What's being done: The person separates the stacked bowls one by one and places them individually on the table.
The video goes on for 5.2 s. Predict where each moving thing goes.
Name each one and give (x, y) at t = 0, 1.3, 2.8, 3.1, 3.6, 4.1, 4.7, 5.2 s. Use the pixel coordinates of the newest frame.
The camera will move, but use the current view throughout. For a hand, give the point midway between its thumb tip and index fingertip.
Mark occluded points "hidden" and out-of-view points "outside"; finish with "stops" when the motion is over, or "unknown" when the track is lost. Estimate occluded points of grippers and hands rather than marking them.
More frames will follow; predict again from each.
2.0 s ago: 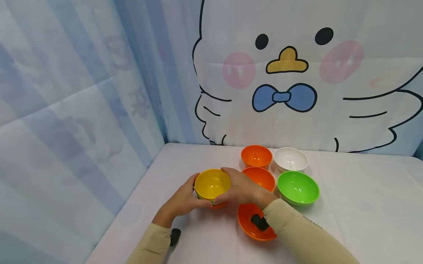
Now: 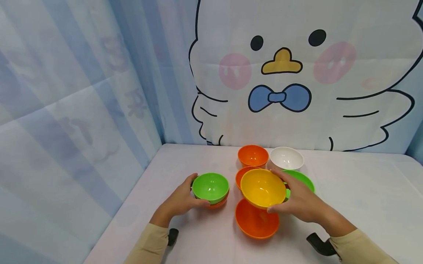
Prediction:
yellow bowl: (263, 188) (295, 208) (303, 224) (303, 226) (302, 226) (295, 221) stops
right hand: (267, 184) (300, 207) (307, 223) (308, 224) (307, 224) (295, 203) (239, 180) (219, 181)

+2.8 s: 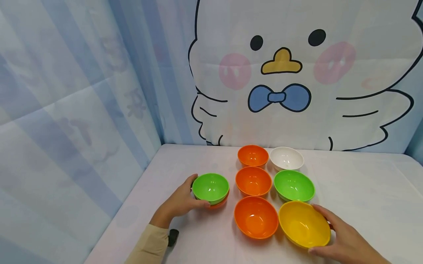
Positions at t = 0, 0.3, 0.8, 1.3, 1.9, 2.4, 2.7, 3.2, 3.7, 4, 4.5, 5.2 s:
green bowl: (211, 188) (211, 188) (211, 188) (211, 188) (211, 188) (211, 188) (209, 188) (209, 187) (209, 184) (211, 181) (225, 178) (260, 178)
orange bowl: (215, 205) (215, 205) (215, 205) (215, 205) (215, 205) (215, 205) (214, 206) (215, 206) (212, 206) (209, 201) (209, 195) (212, 191)
right hand: (308, 223) (308, 224) (308, 224) (295, 203) (239, 180) (219, 181) (213, 184) (211, 190) (214, 182) (216, 178) (231, 174) (264, 176)

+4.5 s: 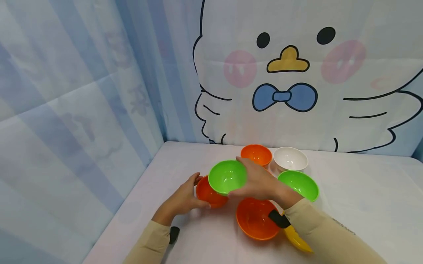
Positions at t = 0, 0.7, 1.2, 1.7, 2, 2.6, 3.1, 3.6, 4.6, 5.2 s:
green bowl: (228, 177) (263, 179) (288, 181) (316, 187) (332, 191) (350, 201) (350, 208) (350, 212) (347, 212) (344, 211)
right hand: (234, 173) (267, 176) (291, 179) (321, 185) (338, 188) (356, 199) (357, 207) (357, 212) (352, 211) (349, 207)

